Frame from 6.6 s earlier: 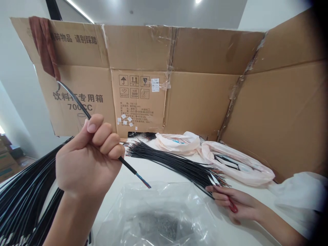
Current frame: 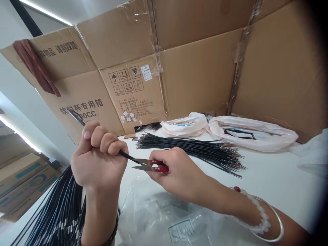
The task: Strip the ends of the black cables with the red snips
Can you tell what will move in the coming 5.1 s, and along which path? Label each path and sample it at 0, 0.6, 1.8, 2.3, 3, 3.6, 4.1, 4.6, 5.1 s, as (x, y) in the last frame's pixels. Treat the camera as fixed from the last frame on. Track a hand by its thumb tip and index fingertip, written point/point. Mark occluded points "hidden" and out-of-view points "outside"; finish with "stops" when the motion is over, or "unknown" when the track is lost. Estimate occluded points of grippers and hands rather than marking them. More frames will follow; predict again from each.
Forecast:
black cable with exposed wire ends: (101, 138) (107, 138) (106, 129) (74, 135) (69, 145) (75, 150) (65, 148) (84, 143) (78, 140)
red-handled snips: (153, 166) (165, 165) (169, 155) (166, 157) (159, 160) (163, 152) (166, 152) (159, 232) (162, 169)
left hand: (94, 125)/(85, 140) (98, 125)/(93, 140) (105, 124)/(109, 142) (73, 130)/(81, 146) (65, 140)/(67, 150) (61, 139)/(53, 159) (54, 137)/(51, 157) (77, 128)/(67, 140) (70, 127)/(66, 144)
right hand: (150, 171)/(158, 174) (157, 172)/(167, 177) (158, 169)/(163, 169) (142, 171)/(150, 163) (136, 176)/(146, 166) (142, 176)/(152, 164) (139, 168)/(149, 162) (147, 190)/(157, 207) (136, 182)/(150, 184)

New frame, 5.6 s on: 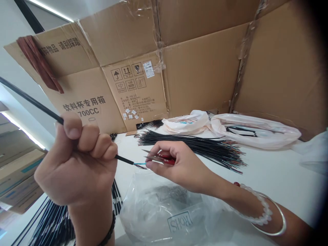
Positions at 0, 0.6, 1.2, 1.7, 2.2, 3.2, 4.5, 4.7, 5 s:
black cable with exposed wire ends: (72, 126) (65, 138) (75, 140) (85, 134) (89, 132) (69, 136) (111, 124) (109, 123) (108, 122)
red-handled snips: (162, 159) (161, 178) (158, 187) (167, 178) (163, 184) (170, 147) (156, 167) (156, 167) (153, 170)
left hand: (60, 121)/(73, 141) (52, 132)/(58, 149) (60, 133)/(63, 143) (76, 130)/(80, 130) (87, 131)/(87, 126) (63, 127)/(60, 148) (113, 119)/(116, 123) stops
right hand: (146, 167)/(149, 164) (158, 164)/(149, 166) (164, 162)/(154, 163) (168, 154)/(160, 152) (160, 159)/(155, 155) (161, 151)/(165, 154) (155, 164)/(157, 167) (156, 164)/(156, 166) (154, 169)/(153, 168)

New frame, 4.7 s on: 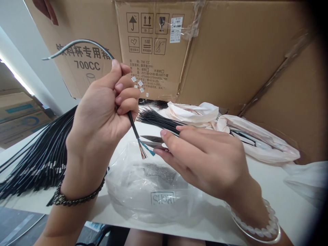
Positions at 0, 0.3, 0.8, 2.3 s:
black cable with exposed wire ends: (115, 68) (113, 65) (114, 79) (87, 58)
red-handled snips: (163, 143) (160, 146) (158, 146) (196, 113)
left hand: (118, 67)/(122, 69) (118, 68)/(123, 70) (116, 77)/(114, 74) (74, 40)/(76, 40)
right hand: (164, 141)/(163, 143) (161, 145)/(159, 144) (158, 144)/(155, 147) (170, 121)/(190, 113)

